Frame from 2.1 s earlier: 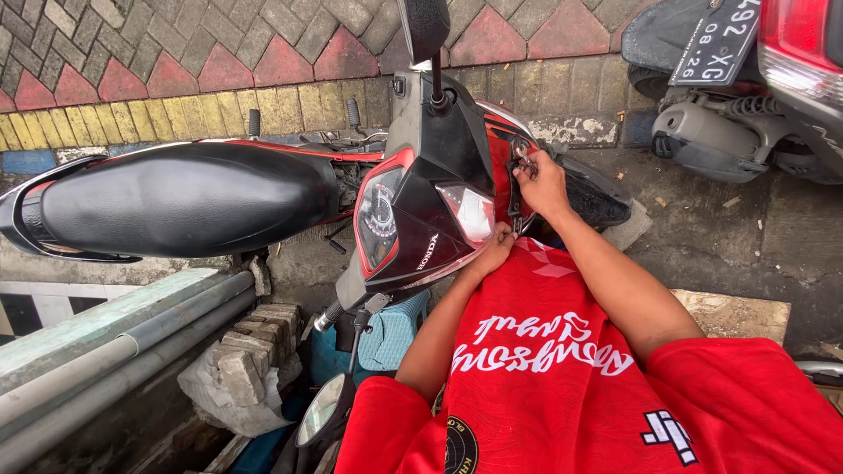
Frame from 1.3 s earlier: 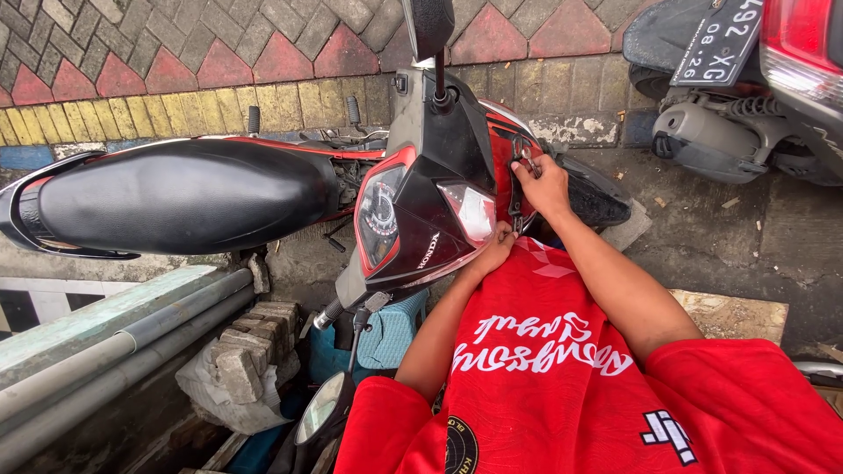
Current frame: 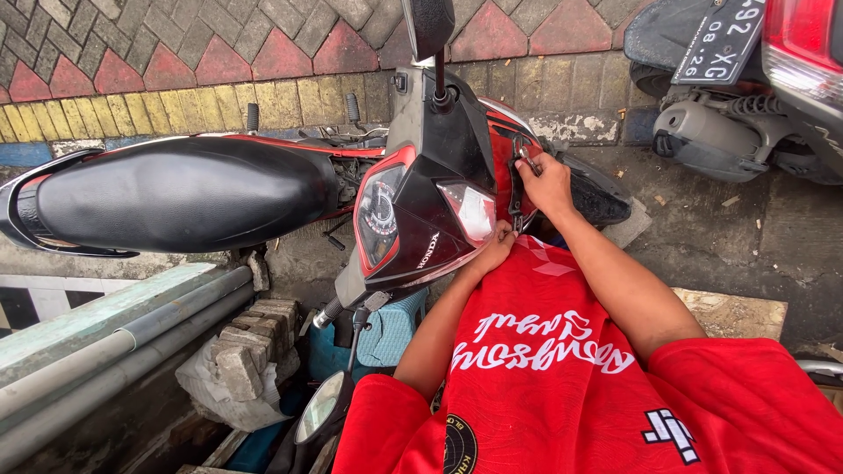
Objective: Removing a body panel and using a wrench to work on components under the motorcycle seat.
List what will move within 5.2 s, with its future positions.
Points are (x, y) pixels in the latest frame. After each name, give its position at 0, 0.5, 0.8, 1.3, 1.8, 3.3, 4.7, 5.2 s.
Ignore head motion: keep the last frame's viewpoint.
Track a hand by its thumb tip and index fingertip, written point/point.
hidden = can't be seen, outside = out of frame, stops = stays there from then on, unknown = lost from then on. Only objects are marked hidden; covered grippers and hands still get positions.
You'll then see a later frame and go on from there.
small silver combination wrench: (528, 159) (525, 157) (529, 157) (558, 162) (601, 189) (730, 196) (762, 221) (751, 209)
black metal license plate bracket: (515, 192) (515, 192) (515, 192) (517, 183) (523, 180) (661, 232) (668, 212) (676, 213)
left hand: (516, 232)/(513, 232) (514, 231)/(512, 231) (514, 231)/(512, 231) (522, 232)/(518, 235) (536, 226)/(528, 233) (622, 277)/(625, 285) (579, 221)/(590, 192) (668, 236)/(671, 229)
right hand: (521, 166)/(528, 168) (519, 168)/(525, 164) (522, 171)/(526, 164) (550, 171)/(550, 172) (592, 192)/(589, 195) (719, 196)/(731, 198) (730, 230)/(732, 214) (713, 223)/(721, 207)

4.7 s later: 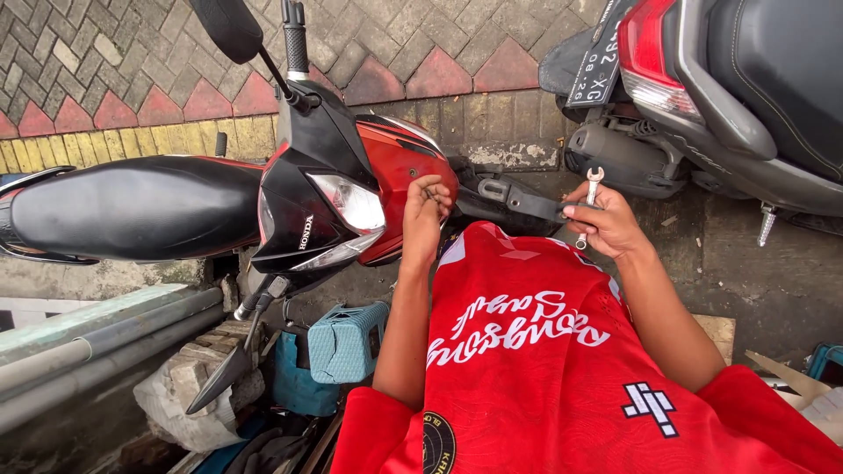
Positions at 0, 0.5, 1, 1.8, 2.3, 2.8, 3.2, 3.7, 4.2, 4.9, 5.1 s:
small silver combination wrench: (589, 204) (578, 193) (567, 199) (542, 207) (516, 227) (473, 177) (446, 193) (468, 193) (414, 236) (385, 308) (380, 311)
black metal license plate bracket: (524, 201) (518, 198) (510, 210) (500, 233) (477, 235) (483, 227) (478, 232) (473, 236) (449, 268) (405, 328) (398, 324)
left hand: (434, 205)/(438, 179) (490, 210)/(493, 204) (483, 210)/(489, 206) (471, 240)/(463, 229) (443, 244)/(438, 242) (498, 252)/(491, 247) (505, 248)/(501, 239) (483, 260)/(477, 263) (472, 270)/(470, 268) (408, 346)/(405, 351) (395, 345)/(390, 348)
right hand: (566, 213)/(567, 200) (551, 207)/(556, 194) (542, 216)/(549, 200) (518, 233)/(520, 215) (503, 222)/(498, 218) (490, 210)/(478, 191) (466, 213)/(453, 201) (472, 220)/(465, 205) (429, 261)/(406, 248) (399, 317)/(377, 308) (390, 319)/(375, 311)

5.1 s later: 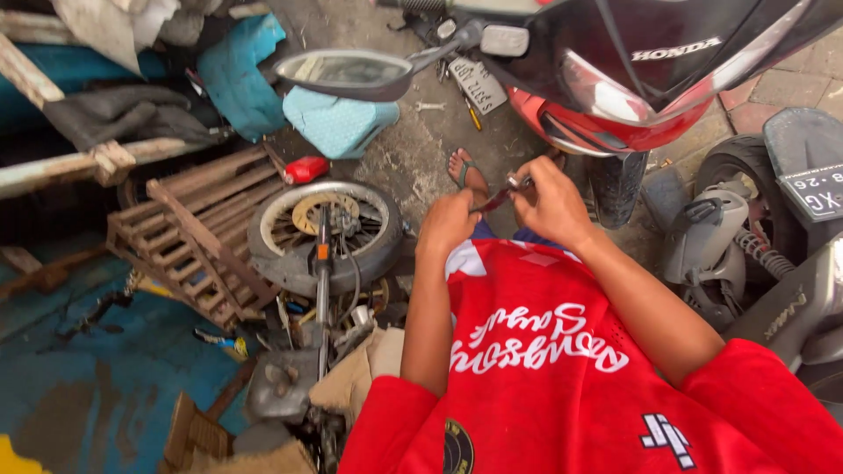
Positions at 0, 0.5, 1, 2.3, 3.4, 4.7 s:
small silver combination wrench: (518, 183) (523, 195) (523, 191) (472, 113) (476, 119) (491, 189)
black metal license plate bracket: (497, 200) (497, 210) (506, 208) (463, 134) (457, 107) (457, 107)
left hand: (479, 216)/(468, 211) (485, 220)/(473, 216) (488, 218)/(482, 216) (447, 146)/(440, 144) (450, 157)/(446, 153) (486, 159)/(495, 164)
right hand: (513, 199)/(517, 179) (523, 207)/(528, 194) (522, 203)/(527, 190) (470, 129)/(475, 123) (473, 120)/(475, 123) (534, 192)/(532, 185)

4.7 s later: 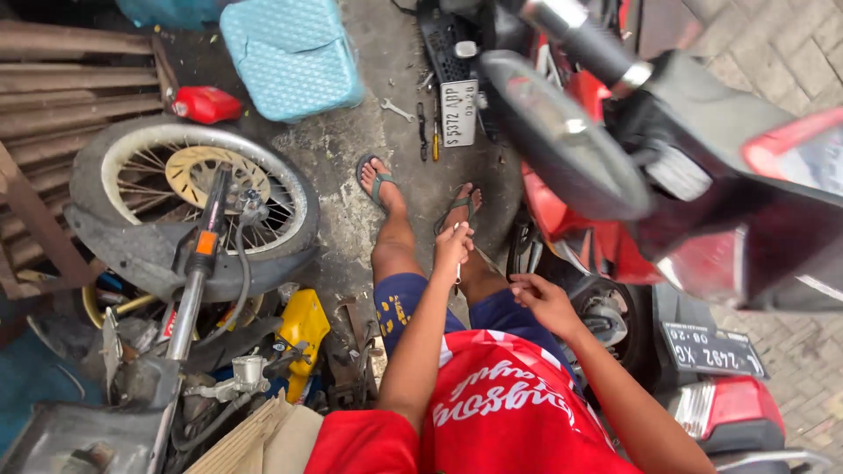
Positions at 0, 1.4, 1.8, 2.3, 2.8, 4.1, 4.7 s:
small silver combination wrench: (458, 257) (503, 266) (538, 288) (542, 298) (549, 301) (357, 275) (378, 237)
red front body panel: (619, 257) (655, 275) (672, 283) (665, 279) (669, 370) (460, 303) (429, 226)
left hand: (466, 224)/(472, 232) (513, 275)/(532, 265) (546, 296)/(563, 292) (547, 302)/(565, 302) (560, 303)/(569, 309) (366, 277)/(360, 269) (383, 242)/(381, 240)
right hand: (516, 291)/(512, 278) (678, 282)/(653, 275) (684, 311)/(680, 312) (672, 319)/(673, 301) (679, 407)/(678, 394) (539, 328)/(535, 306) (485, 272)/(491, 269)

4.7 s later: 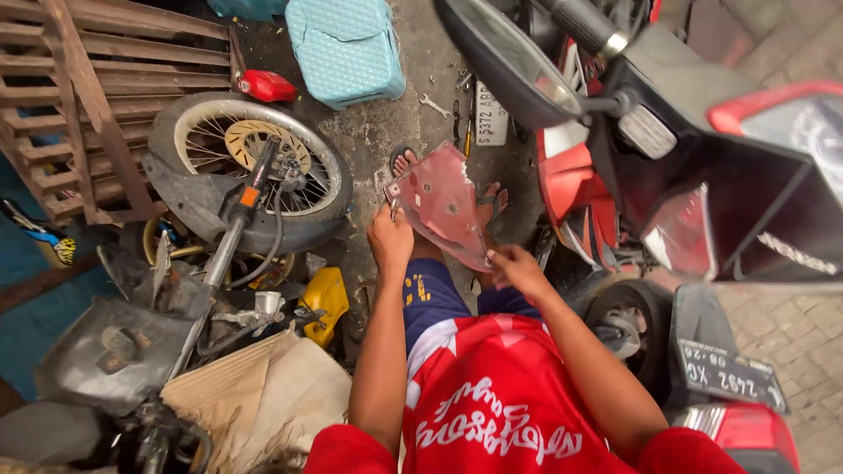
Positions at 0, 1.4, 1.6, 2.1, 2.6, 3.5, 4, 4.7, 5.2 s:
small silver combination wrench: (394, 207) (423, 214) (430, 208) (453, 194) (470, 170) (439, 173) (439, 171) (421, 134) outside
red front body panel: (441, 204) (518, 177) (526, 167) (549, 158) (552, 152) (539, 160) stops
L-shaped silver socket wrench: hidden hidden hidden hidden hidden hidden (560, 101) (535, 131) outside
left hand: (398, 211)/(396, 210) (427, 212)/(428, 211) (431, 207)/(436, 205) (454, 194)/(459, 194) (469, 170)/(474, 169) (433, 178)/(443, 167) (436, 174)/(441, 168) (420, 136)/(425, 131) outside/(351, 12)
right hand: (487, 252)/(495, 254) (513, 205)/(509, 206) (523, 198)/(519, 203) (524, 189)/(521, 190) (517, 180)/(523, 185) (570, 99)/(570, 98) (553, 115)/(555, 117) (522, 153)/(520, 151) (437, 53)/(437, 54)

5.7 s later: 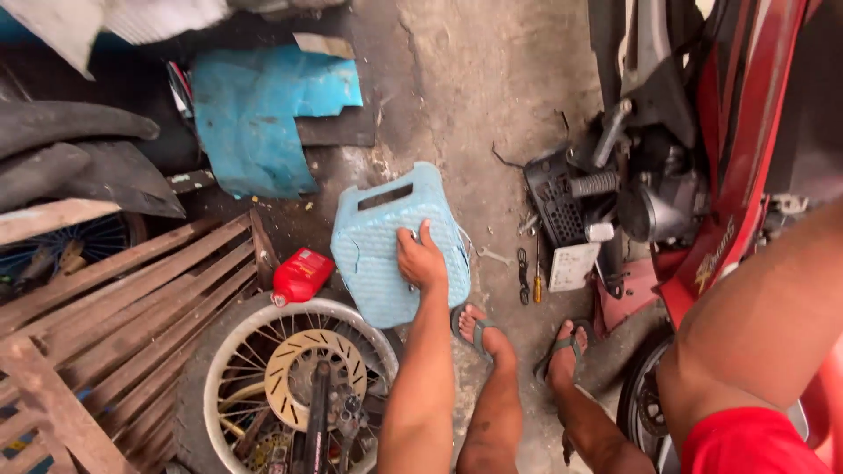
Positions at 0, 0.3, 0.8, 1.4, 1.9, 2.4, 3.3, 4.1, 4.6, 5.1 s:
left hand: (427, 217)/(415, 233) (429, 213)/(416, 228) (427, 219)/(415, 235) outside/(483, 25) unknown
right hand: (555, 248)/(548, 247) (530, 216)/(523, 216) (507, 197)/(509, 200) outside outside outside outside unknown

